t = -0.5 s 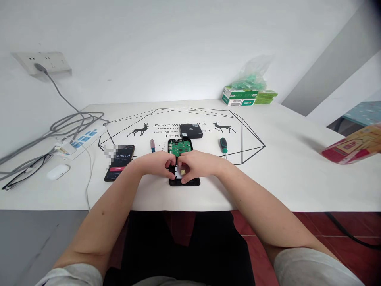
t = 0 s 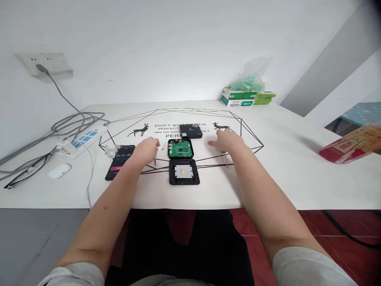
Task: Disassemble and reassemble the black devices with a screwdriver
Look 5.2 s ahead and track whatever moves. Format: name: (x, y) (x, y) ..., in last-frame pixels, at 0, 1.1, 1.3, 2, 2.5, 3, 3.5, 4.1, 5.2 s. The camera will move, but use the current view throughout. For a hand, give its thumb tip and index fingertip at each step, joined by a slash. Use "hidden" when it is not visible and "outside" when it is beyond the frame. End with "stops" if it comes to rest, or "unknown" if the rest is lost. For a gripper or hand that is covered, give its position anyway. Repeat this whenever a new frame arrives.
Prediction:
green and black screwdriver: (225, 152) (185, 137) (184, 138) (189, 131) (191, 130) (191, 131) (179, 143) stops
left hand: (156, 150)/(159, 149) (156, 141)/(158, 135) (157, 140)/(158, 135) (167, 142)/(168, 139) (170, 144)/(170, 142) (176, 156)/(176, 151) (177, 167)/(178, 168) (173, 166)/(178, 167) (160, 148)/(164, 147)
right hand: (207, 143)/(214, 139) (180, 138)/(188, 134) (181, 137)/(189, 134) (195, 121)/(203, 127) (197, 122)/(202, 124) (196, 126)/(196, 115) (183, 141)/(176, 126) (181, 143)/(173, 131) (181, 142)/(181, 133)

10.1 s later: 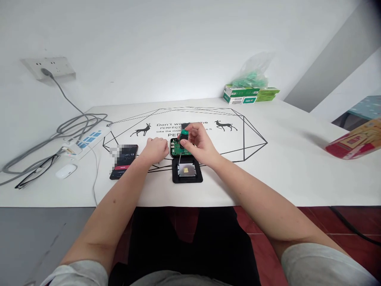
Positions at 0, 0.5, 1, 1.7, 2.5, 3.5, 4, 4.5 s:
green and black screwdriver: hidden (183, 142) (184, 142) (196, 129) (188, 135) (179, 152) stops
left hand: (166, 147)/(165, 151) (172, 150)/(170, 152) (177, 155)/(173, 156) (178, 155)/(176, 157) (178, 167)/(177, 166) (176, 176)/(181, 176) (176, 175)/(179, 175) (176, 162)/(176, 163)

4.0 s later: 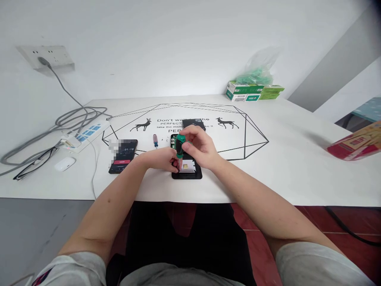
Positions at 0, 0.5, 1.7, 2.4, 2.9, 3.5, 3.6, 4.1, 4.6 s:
left hand: (176, 172)/(178, 171) (175, 158)/(176, 160) (155, 140)/(160, 136) (157, 142)/(161, 139) (159, 142)/(162, 141) (159, 142)/(162, 140) (159, 142)/(162, 140) (159, 142)/(162, 140) (163, 140)/(163, 142)
right hand: (181, 147)/(180, 136) (179, 149)/(186, 138) (181, 144)/(187, 134) (187, 137)/(183, 134) (179, 147)/(185, 135) (177, 147)/(186, 134) (177, 147)/(188, 134) (182, 142)/(179, 136) (184, 142)/(176, 137)

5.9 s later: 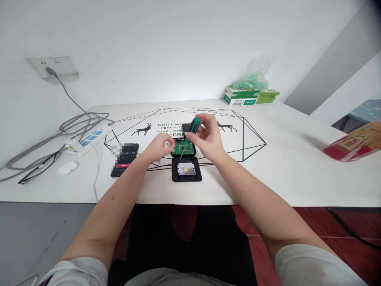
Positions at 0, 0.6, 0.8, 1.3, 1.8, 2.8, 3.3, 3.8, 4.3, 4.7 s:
green and black screwdriver: (192, 132) (196, 129) (197, 131) (195, 145) (196, 143) (197, 144) (196, 143) stops
left hand: (173, 146)/(173, 147) (183, 154)/(180, 156) (187, 159)/(184, 161) (193, 168)/(193, 171) (191, 166)/(194, 170) (173, 149)/(174, 153) stops
right hand: (186, 136)/(194, 119) (190, 131)/(201, 114) (191, 134)/(199, 119) (193, 142)/(195, 133) (191, 142)/(196, 133) (195, 138)/(200, 132) (194, 135)/(194, 133) (198, 133)/(195, 132) (189, 139)/(200, 132) (195, 132)/(193, 132)

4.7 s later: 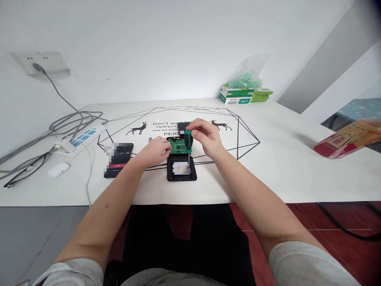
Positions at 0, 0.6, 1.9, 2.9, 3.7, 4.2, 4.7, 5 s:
black plastic device cover: (182, 169) (182, 169) (182, 169) (182, 169) (182, 169) (183, 169) (178, 148) (175, 136)
green and black screwdriver: (188, 142) (191, 142) (189, 142) (193, 143) (192, 143) (194, 132) (214, 146) (211, 140)
left hand: (169, 151)/(170, 155) (169, 151)/(170, 155) (170, 151)/(171, 156) (181, 176)/(179, 169) (185, 176)/(180, 169) (184, 173)/(181, 168) unknown
right hand: (189, 131)/(187, 132) (183, 136)/(193, 131) (190, 134)/(191, 134) (187, 136)/(198, 134) (184, 137)/(198, 136) (190, 128)/(193, 121) (198, 136)/(204, 133) (181, 153)/(176, 129)

